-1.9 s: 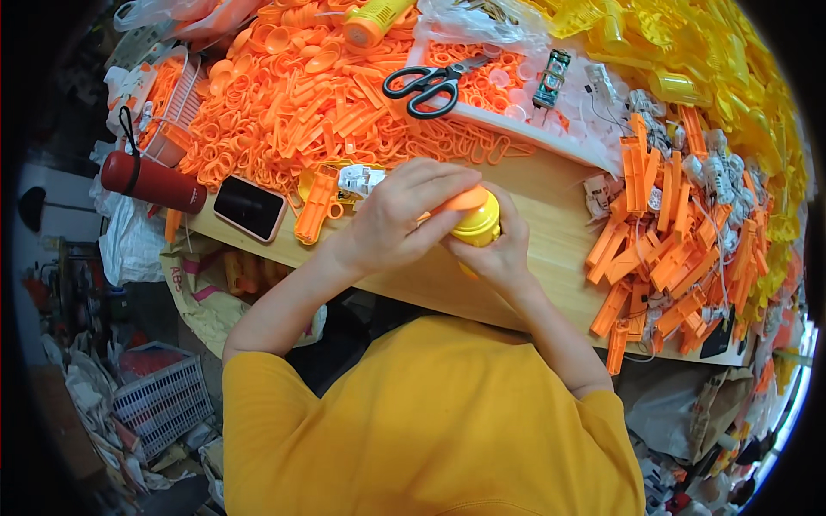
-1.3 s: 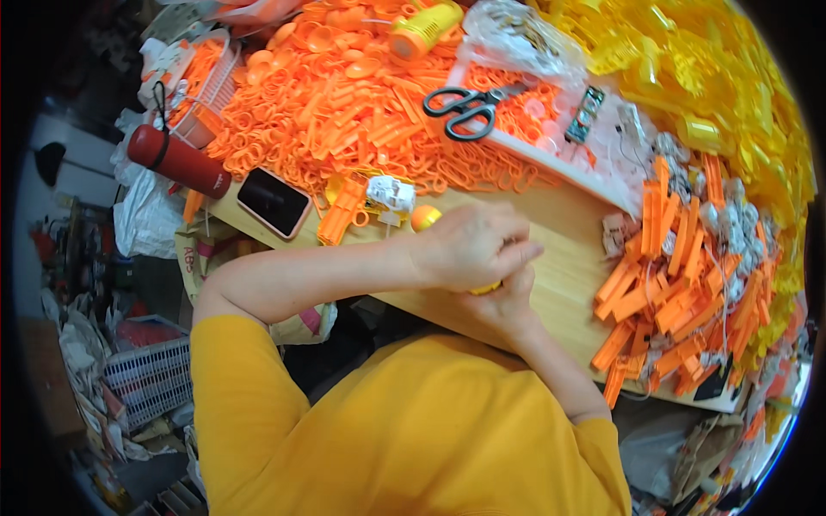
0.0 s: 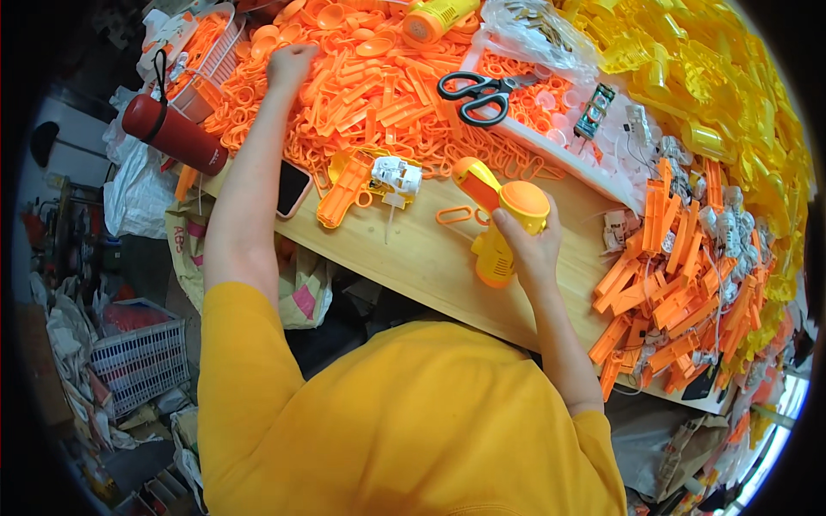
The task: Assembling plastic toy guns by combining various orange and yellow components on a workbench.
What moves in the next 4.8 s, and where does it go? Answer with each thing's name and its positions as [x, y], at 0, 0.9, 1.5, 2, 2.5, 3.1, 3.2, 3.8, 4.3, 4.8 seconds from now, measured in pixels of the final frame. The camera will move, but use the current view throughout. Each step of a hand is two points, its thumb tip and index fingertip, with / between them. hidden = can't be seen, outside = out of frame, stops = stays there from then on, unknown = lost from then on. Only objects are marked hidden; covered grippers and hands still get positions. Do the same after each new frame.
yellow toy gun with orange nozzle: [498, 235] [520, 246] [526, 243] [561, 252] [576, 256] [505, 280] [498, 283] [490, 286] [490, 277] [536, 249]
round orange end cap: [524, 199] [546, 206] hidden hidden hidden [516, 237] hidden hidden hidden [540, 198]
left hand: [311, 46]/[303, 50] [363, 118]/[368, 101] [384, 93]/[375, 85] [484, 247]/[499, 238] [478, 256]/[489, 247] [532, 253]/[555, 191] [526, 258]/[551, 202] [512, 263]/[539, 224] [503, 225]/[521, 204] [298, 69]/[295, 67]
right hand: [498, 210]/[514, 189] [566, 220]/[527, 210] [566, 234]/[532, 218] [591, 240]/[556, 225] [607, 256]/[577, 231] [553, 227]/[486, 240] [539, 228]/[482, 237] [519, 238]/[470, 248] [510, 245]/[490, 226] [575, 242]/[527, 224]

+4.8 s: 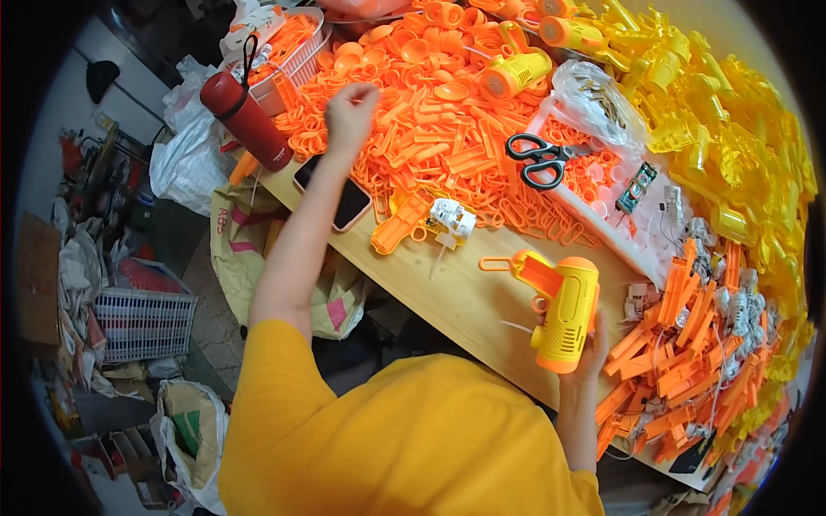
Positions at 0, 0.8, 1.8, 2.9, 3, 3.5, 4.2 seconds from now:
yellow toy gun with orange nozzle: [565, 310] [585, 310] [601, 296] [602, 86] outside outside outside
round orange end cap: [578, 264] [605, 270] hidden hidden hidden hidden hidden
toy gun half with white motor and orange grip: [426, 218] [426, 218] [426, 218] [426, 218] [426, 218] [426, 218] [446, 227]
left hand: [384, 94]/[381, 91] [376, 72]/[374, 67] [559, 285]/[565, 261] [578, 162]/[554, 98] [540, 31]/[497, 0] outside [427, 252]/[450, 221]
right hand: [601, 309]/[562, 286] [618, 312]/[588, 283] [631, 306]/[603, 272] [585, 277]/[597, 259] [555, 288]/[572, 277] [542, 292]/[558, 281] [545, 292]/[560, 281]

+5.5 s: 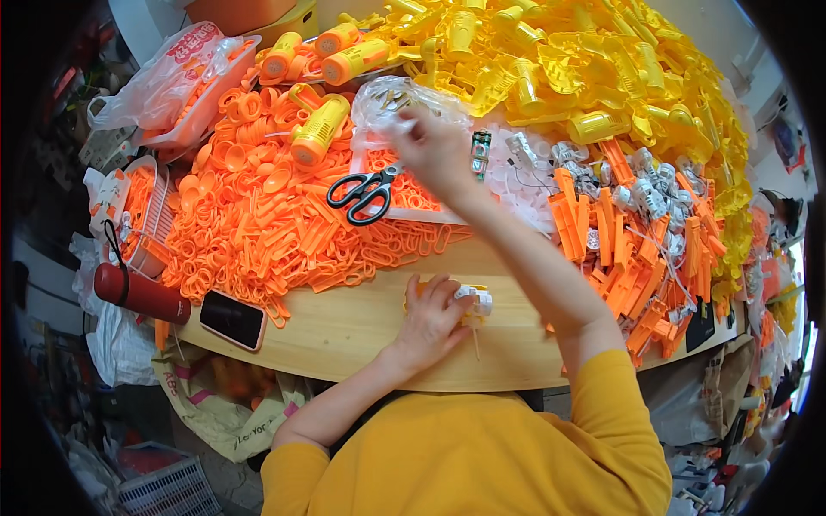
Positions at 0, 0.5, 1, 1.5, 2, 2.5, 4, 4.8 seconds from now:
toy gun half with white motor and orange grip: [465, 301] [465, 298] [448, 309] [448, 309] [447, 320] hidden [492, 322] [490, 345]
yellow gun shell half: hidden hidden [480, 78] [424, 232] [458, 293] hidden [467, 313] [492, 323]
left hand: [467, 329]/[472, 300] [472, 328]/[480, 297] [390, 237]/[382, 210] [426, 230]/[436, 211] [448, 312]/[455, 266] unknown
right hand: [397, 129]/[409, 117] [497, 102]/[501, 114] [484, 95]/[482, 100] [430, 239]/[426, 243] [511, 313]/[514, 299] [502, 311]/[499, 301] [493, 332]/[501, 290] [491, 360]/[524, 312]

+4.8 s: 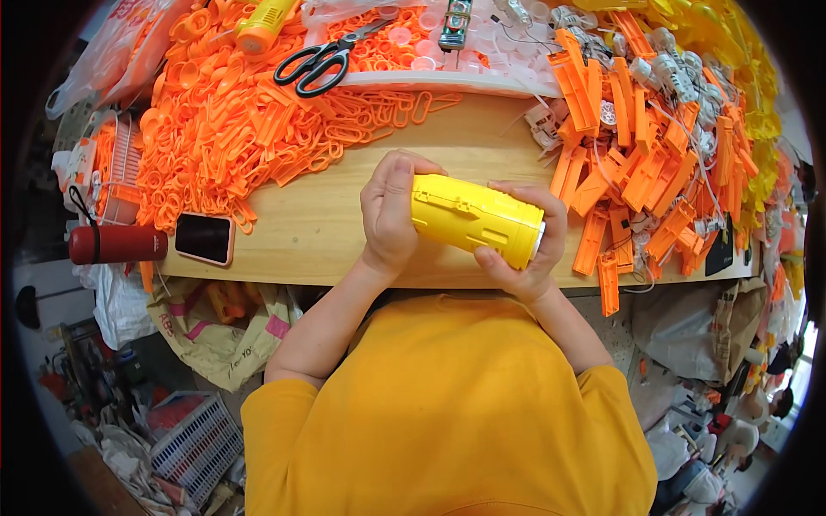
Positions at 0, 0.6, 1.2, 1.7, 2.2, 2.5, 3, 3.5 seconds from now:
toy gun half with white motor and orange grip: [475, 228] [476, 232] [474, 235] [482, 221] [481, 223] [482, 218] [487, 207] [479, 232]
yellow gun shell half: [478, 201] [480, 201] [476, 206] [478, 193] [479, 195] [481, 190] [484, 181] [475, 205]
left hand: [400, 160]/[434, 171] [455, 248]/[461, 183] [457, 259]/[472, 187] [472, 244]/[466, 172] [476, 244]/[469, 175] [478, 242]/[472, 171] [481, 229]/[467, 159] [437, 234]/[463, 186]
right hand: [479, 249]/[519, 187] [493, 254]/[525, 183] [494, 247]/[510, 172] [486, 221]/[528, 166] [477, 218]/[515, 179] [475, 215]/[521, 172] [484, 214]/[532, 142] [489, 241]/[498, 158]

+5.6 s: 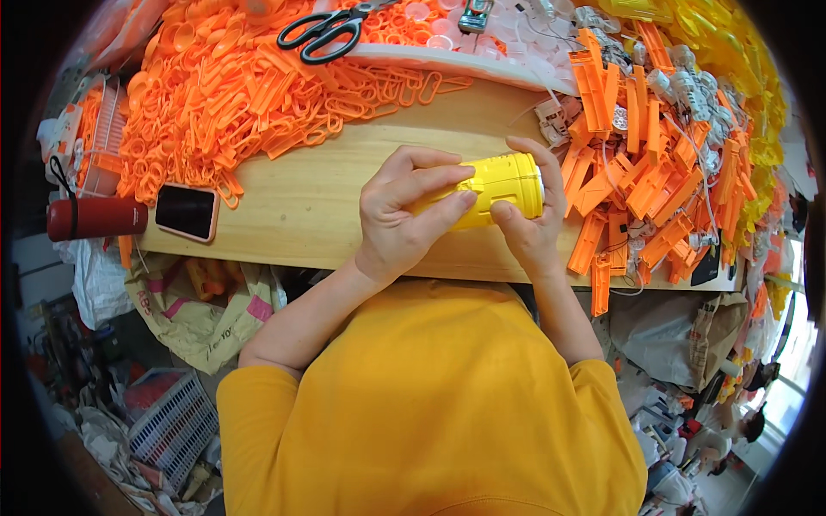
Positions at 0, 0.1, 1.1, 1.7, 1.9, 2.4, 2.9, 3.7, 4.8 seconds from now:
toy gun half with white motor and orange grip: [485, 203] [488, 197] [507, 204] [502, 210] [495, 222] [464, 218] [458, 162] [459, 176] [482, 173]
yellow gun shell half: [489, 173] [491, 167] [497, 178] [497, 179] [499, 192] [475, 189] [475, 152] [481, 183] [500, 181]
right hand: [483, 202]/[515, 145] [497, 190]/[528, 140] [525, 178]/[550, 203] [496, 240]/[533, 146] [481, 239]/[512, 171] [465, 236]/[523, 189] [522, 148]/[485, 149] [494, 189]/[443, 178] [514, 161]/[478, 154]

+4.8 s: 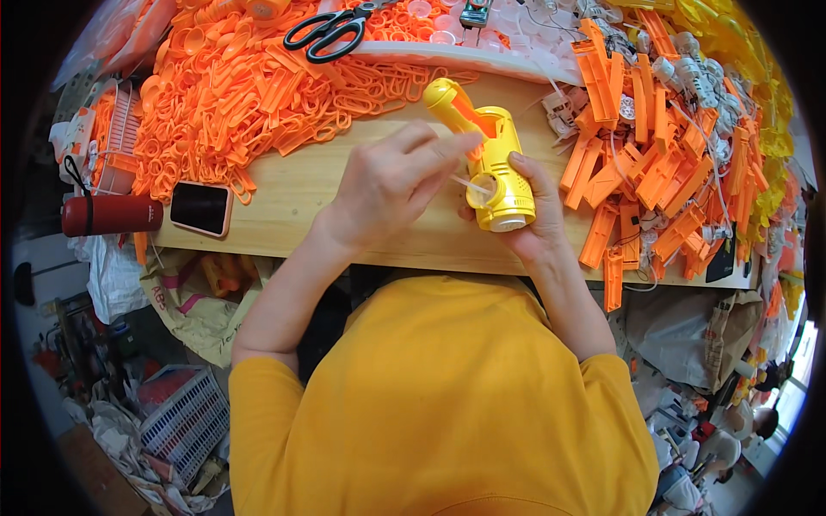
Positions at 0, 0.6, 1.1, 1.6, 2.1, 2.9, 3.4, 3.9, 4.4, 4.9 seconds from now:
toy gun half with white motor and orange grip: [488, 165] [494, 155] [490, 142] [493, 188] [523, 202] [498, 211] [494, 226] [492, 233] [492, 217] [510, 205]
yellow gun shell half: [506, 173] [516, 160] [509, 152] [492, 168] [504, 184] [484, 184] [491, 194] [475, 226] [483, 194] [490, 191]
left hand: [447, 163]/[466, 141] [467, 177]/[459, 163] [485, 166]/[474, 200] [465, 145]/[460, 198] [481, 215]/[489, 167] [464, 224]/[466, 182] [487, 228]/[491, 180] [477, 193]/[492, 171] [479, 210]/[486, 176] [476, 224]/[477, 184]
right hand: [518, 152]/[484, 146] [520, 164]/[485, 147] [507, 154]/[484, 144] [479, 206]/[507, 142] [483, 232]/[515, 165] [462, 246]/[492, 176] [512, 229]/[481, 170] [532, 201]/[470, 175] [514, 209]/[479, 165] [483, 238]/[497, 169]

